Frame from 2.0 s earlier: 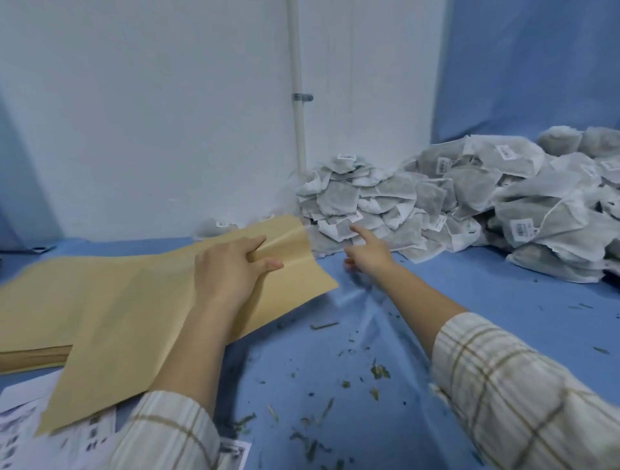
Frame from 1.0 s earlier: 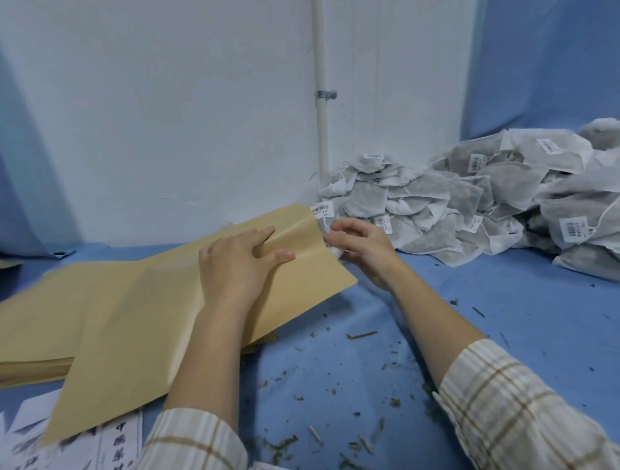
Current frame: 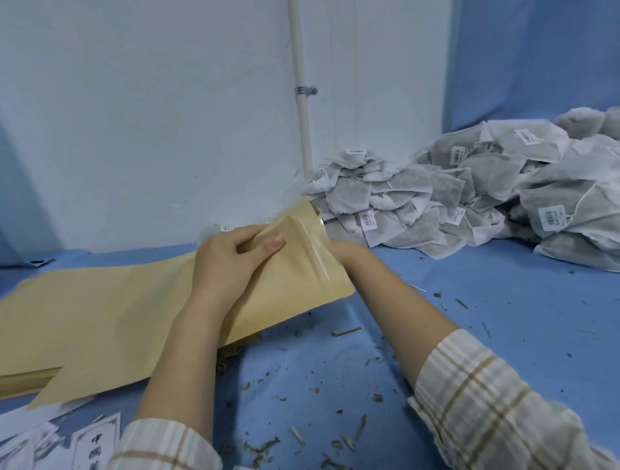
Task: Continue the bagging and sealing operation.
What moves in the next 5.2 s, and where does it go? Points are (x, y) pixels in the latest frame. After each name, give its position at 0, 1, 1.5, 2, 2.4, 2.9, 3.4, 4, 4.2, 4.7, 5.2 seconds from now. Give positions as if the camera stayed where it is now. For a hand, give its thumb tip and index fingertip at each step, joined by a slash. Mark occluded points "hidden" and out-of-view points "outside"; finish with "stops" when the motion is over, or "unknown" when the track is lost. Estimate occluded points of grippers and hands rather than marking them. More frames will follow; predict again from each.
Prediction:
kraft paper zip pouch: (184, 308) (161, 329) (157, 326) (152, 326) (147, 331) (153, 325) (170, 310) (173, 311) (175, 313) (178, 309) (194, 303)
white herb sachet: hidden (331, 230) (310, 228) (303, 241) hidden hidden hidden hidden hidden hidden hidden
white herb sachet: hidden hidden hidden hidden (300, 238) (312, 210) hidden hidden hidden hidden hidden
white herb sachet: (348, 195) (348, 195) (348, 195) (348, 195) (348, 195) (348, 195) (348, 195) (348, 195) (364, 198) (324, 227) hidden
left hand: (280, 234)/(277, 225) (254, 242)/(241, 228) (253, 238)/(240, 228) (247, 236)/(234, 223) (242, 237)/(227, 225) (243, 234)/(227, 221) (268, 241)/(262, 227) (271, 238)/(260, 223) (270, 238)/(259, 222) (263, 231)/(251, 216) (290, 241)/(282, 225)
right hand: (303, 262)/(308, 270) (309, 253)/(324, 225) (322, 218)/(326, 216) (302, 222)/(290, 221) (298, 267)/(303, 240) (330, 212)/(343, 209) (286, 253)/(286, 258) (335, 224)/(359, 208) (370, 200)/(385, 202) (319, 214)/(322, 214) (291, 236)/(288, 249)

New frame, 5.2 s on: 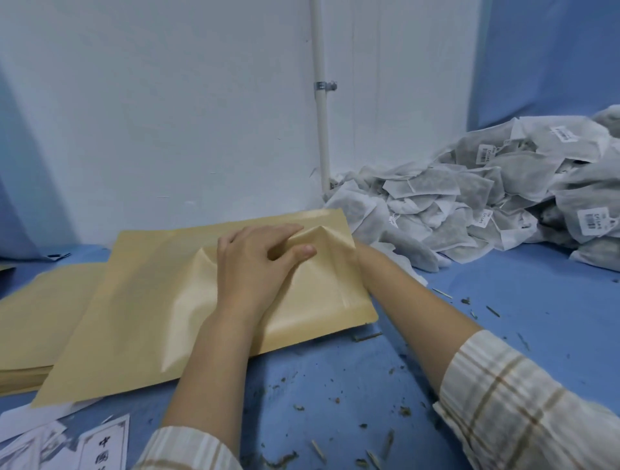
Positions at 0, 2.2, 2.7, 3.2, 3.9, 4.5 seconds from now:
kraft paper zip pouch: (208, 300) (184, 301) hidden hidden hidden hidden
left hand: (310, 238)/(301, 222) (438, 210)/(409, 221) unknown

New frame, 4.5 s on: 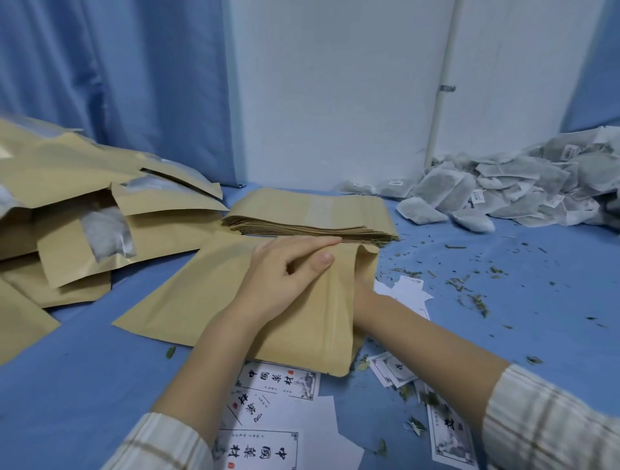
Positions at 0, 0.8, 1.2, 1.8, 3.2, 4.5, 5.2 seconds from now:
kraft paper zip pouch: (257, 300) (336, 212) (368, 150) (392, 153) (412, 181) (406, 196) (387, 182)
left hand: (327, 249)/(339, 236) (334, 202)/(353, 171) (350, 75)/(356, 81) (357, 36)/(360, 60) (384, 46)/(355, 89) (350, 51)/(332, 97) (373, 164)/(352, 155)
right hand: (309, 290)/(296, 280) (371, 195)/(375, 185) (400, 101)/(387, 127) (455, 11)/(461, 41) (385, 62)/(415, 70) (417, 29)/(463, 69) (443, 32)/(473, 76)

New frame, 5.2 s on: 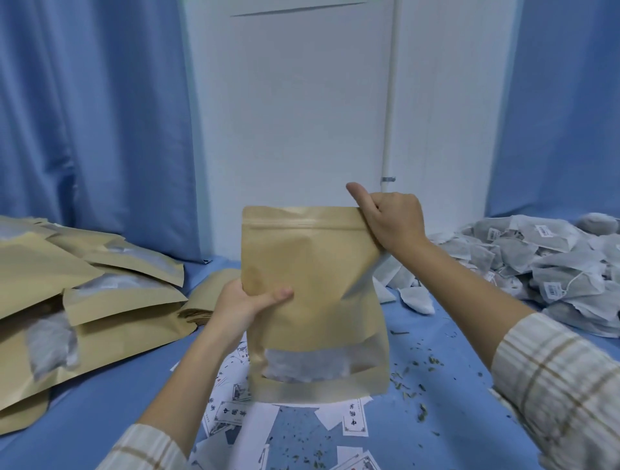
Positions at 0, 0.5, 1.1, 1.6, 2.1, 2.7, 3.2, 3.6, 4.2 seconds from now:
kraft paper zip pouch: (315, 303) (307, 304) (249, 280) (15, 258) stops
kraft paper zip pouch: (211, 294) (211, 294) (211, 294) (211, 294) (246, 288) (244, 296) (244, 300) (258, 289) (268, 371)
left hand: (296, 296)/(285, 278) (272, 271)/(266, 266) (165, 295)/(203, 302) (79, 268)/(103, 269) (204, 300)/(208, 308) (226, 315)/(223, 334) (244, 313)/(243, 304) (251, 305)/(286, 257) (340, 404)/(334, 337)
right hand: (351, 185)/(376, 218) (328, 233)/(337, 233) (290, 286)/(289, 280) (78, 252)/(73, 271) (225, 318)/(239, 299) (280, 325)/(273, 319) (297, 341)/(285, 331) (334, 251)/(313, 258) (344, 352)/(339, 350)

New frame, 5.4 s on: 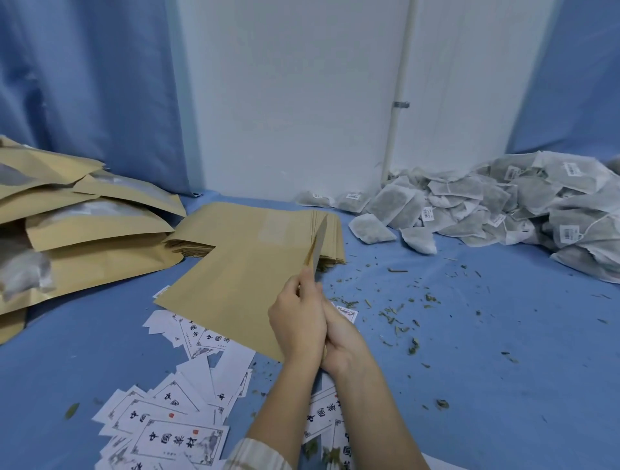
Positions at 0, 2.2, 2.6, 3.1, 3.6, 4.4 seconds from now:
kraft paper zip pouch: (247, 291) (290, 252) (311, 229) (312, 229) (317, 223) (300, 228)
white herb sachet: (418, 240) (418, 240) (414, 237) (418, 212) hidden hidden
left hand: (303, 269)/(317, 296) (364, 252)/(368, 217) (352, 236)/(352, 208) (343, 230)/(341, 202) (350, 237)/(353, 209) (337, 229)/(330, 202)
right hand: (306, 288)/(291, 284) (362, 250)/(354, 239) (414, 247)/(418, 230) (440, 217)/(433, 217) (365, 235)/(364, 236) (386, 227)/(381, 220)

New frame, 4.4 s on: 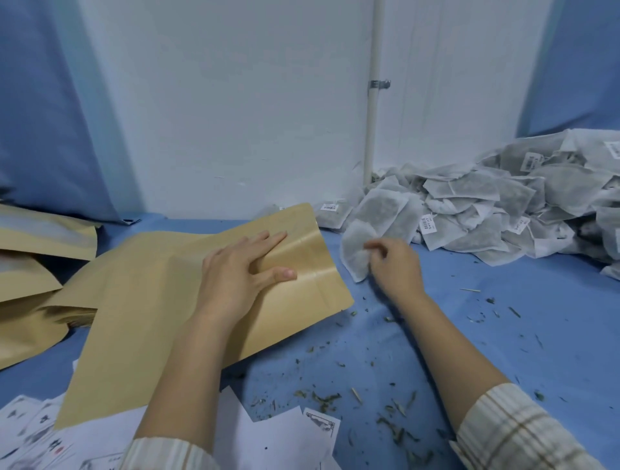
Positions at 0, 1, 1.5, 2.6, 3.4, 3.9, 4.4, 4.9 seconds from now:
kraft paper zip pouch: (199, 308) (232, 305) (217, 304) (218, 304) (220, 306) (221, 307) (217, 309) (216, 309)
white herb sachet: (378, 210) (378, 210) (378, 210) (356, 248) hidden hidden hidden hidden
white herb sachet: (405, 221) (405, 221) (405, 221) hidden (396, 210) (394, 216) (363, 238) (372, 232)
left hand: (297, 272)/(287, 228) (327, 273)/(326, 235) (311, 265)/(303, 226) (313, 268)/(304, 225) (319, 264)/(312, 224) (317, 263)/(312, 225) (314, 259)/(304, 222) (309, 258)/(299, 221)
right hand: (375, 250)/(367, 241) (329, 284)/(318, 285) (361, 245)/(369, 230) (340, 239)/(334, 227) (363, 219)/(360, 219) (389, 228)/(400, 226) (375, 234)/(369, 222) (389, 221)/(382, 210)

